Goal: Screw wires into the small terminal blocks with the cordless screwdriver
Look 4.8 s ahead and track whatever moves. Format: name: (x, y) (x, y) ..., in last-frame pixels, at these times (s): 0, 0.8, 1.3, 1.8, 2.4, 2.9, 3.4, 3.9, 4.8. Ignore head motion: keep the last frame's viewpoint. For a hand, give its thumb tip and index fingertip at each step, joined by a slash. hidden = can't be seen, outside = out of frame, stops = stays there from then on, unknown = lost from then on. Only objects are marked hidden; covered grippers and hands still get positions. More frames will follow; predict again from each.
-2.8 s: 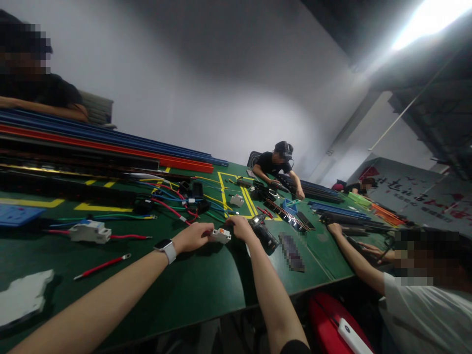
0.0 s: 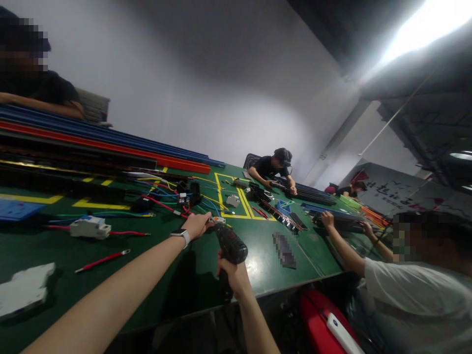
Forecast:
black cordless screwdriver: (231, 245) (226, 243) (225, 242) (224, 243) (225, 243) (225, 244) (225, 243) (222, 243) (220, 242)
right hand: (220, 260)/(220, 253) (218, 260)/(217, 255) (218, 261)/(216, 256) (218, 261)/(215, 257) (217, 261)/(215, 257) (218, 261)/(215, 257) (218, 261)/(215, 257) (216, 262)/(214, 258) (214, 260)/(211, 256)

